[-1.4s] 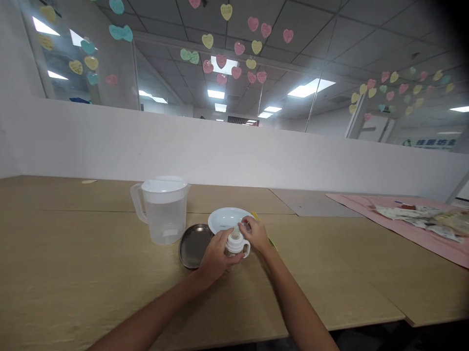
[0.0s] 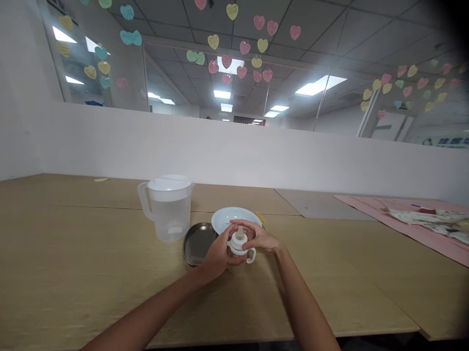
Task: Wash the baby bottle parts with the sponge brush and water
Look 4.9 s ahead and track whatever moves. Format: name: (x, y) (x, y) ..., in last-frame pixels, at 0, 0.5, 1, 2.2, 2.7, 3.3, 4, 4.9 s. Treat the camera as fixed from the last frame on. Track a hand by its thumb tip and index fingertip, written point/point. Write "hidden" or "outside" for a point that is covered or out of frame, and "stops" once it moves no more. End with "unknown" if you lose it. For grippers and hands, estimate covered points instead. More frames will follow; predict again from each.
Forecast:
white screw collar ring: (239, 240) (239, 238) (242, 230) (252, 212) (241, 219) (239, 223) (247, 219) (226, 226)
thin straw with white weight: hidden hidden hidden (246, 227) hidden hidden (238, 220) (243, 219)
clear silicone nipple: (240, 232) (240, 232) (247, 224) (257, 210) hidden hidden (255, 218) (250, 225)
left hand: (247, 257)/(238, 226) (245, 257)/(234, 223) (245, 257)/(237, 224) (245, 256)/(241, 233) (246, 256)/(239, 228) (232, 227)/(233, 212) (249, 225)/(254, 213) (218, 187)/(219, 183)
right hand: (246, 249)/(234, 220) (246, 240)/(237, 226) (248, 234)/(243, 221) (252, 214)/(253, 208) (239, 224)/(240, 216) (242, 219)/(243, 218) (260, 210)/(258, 214) (259, 220)/(256, 216)

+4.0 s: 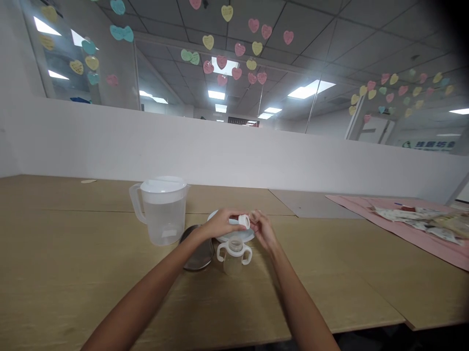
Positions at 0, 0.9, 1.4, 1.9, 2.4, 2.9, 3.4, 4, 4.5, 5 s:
translucent plastic pitcher: (164, 211) (164, 211) (173, 207) (179, 205) (189, 196) (189, 195) (188, 195) (194, 198) (202, 210) (197, 207)
white screw collar ring: (244, 221) (224, 228) stops
clear silicone nipple: (251, 219) (245, 226) (243, 230) stops
left hand: (246, 227)/(251, 214) (214, 189)/(215, 185) unknown
right hand: (256, 211)/(254, 216) (254, 221)/(251, 217) (268, 227)/(267, 228) (265, 230)/(263, 232) stops

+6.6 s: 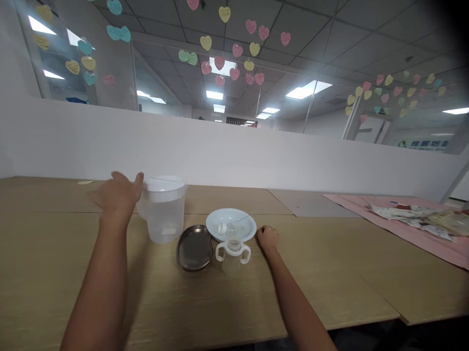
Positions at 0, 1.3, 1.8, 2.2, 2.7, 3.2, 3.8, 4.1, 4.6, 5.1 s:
thin straw with white weight: (240, 219) (240, 219) (240, 219) (240, 219) hidden hidden hidden hidden (241, 215) (235, 206)
left hand: (144, 175)/(129, 178) (224, 231)/(228, 229) (230, 234)/(234, 223) (230, 232)/(233, 218) (234, 226)/(233, 226) (239, 233)/(235, 226) (235, 234)/(238, 228) (233, 226)/(234, 228) (235, 212)/(237, 211) (236, 202)/(233, 199)

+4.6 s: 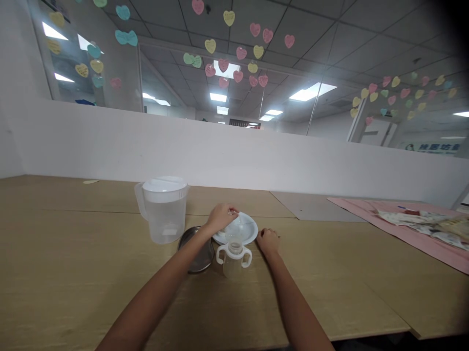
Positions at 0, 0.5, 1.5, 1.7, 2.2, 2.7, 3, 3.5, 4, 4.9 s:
yellow sponge brush with green handle: hidden (261, 215) (253, 210) (253, 209) (250, 210) (256, 209) (244, 213) (247, 213) (243, 215) (246, 211)
thin straw with white weight: (243, 217) (237, 208) (232, 211) (233, 211) (238, 213) (239, 208) (233, 208) (235, 207) (218, 197) (197, 228)
left hand: (237, 214)/(238, 213) (237, 204)/(234, 201) (237, 208)/(235, 198) (238, 209)/(235, 200) (237, 208)/(239, 209) (238, 201)/(238, 208) (235, 197)/(236, 197) (237, 198)/(239, 199) (220, 184)/(221, 187) unknown
right hand: (261, 232)/(261, 235) (266, 228)/(264, 231) (260, 225)/(259, 221) (259, 226)/(258, 222) (257, 227)/(255, 223) (259, 225)/(258, 221) (254, 226)/(252, 221) (255, 227)/(253, 223) stops

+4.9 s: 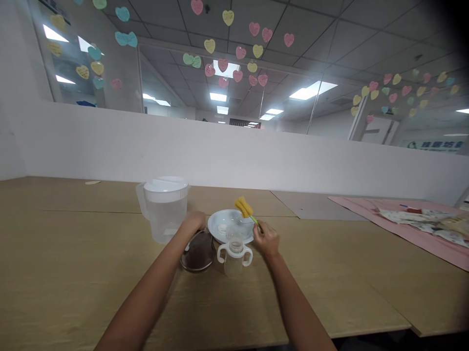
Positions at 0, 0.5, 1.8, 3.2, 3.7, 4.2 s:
clear dome bottle cap: (233, 232) hidden (233, 209) hidden (194, 239) hidden
thin straw with white weight: (200, 230) (191, 244) stops

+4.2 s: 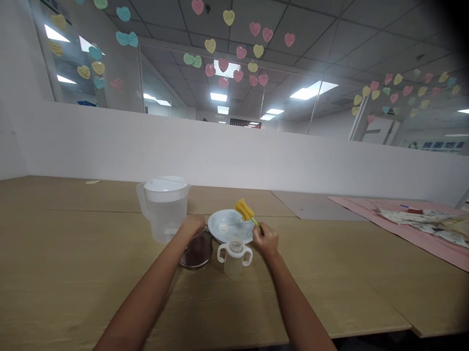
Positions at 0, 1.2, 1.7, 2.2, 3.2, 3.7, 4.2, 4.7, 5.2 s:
clear silicone nipple: hidden hidden hidden hidden hidden (237, 223) (236, 203) (238, 201) (238, 207)

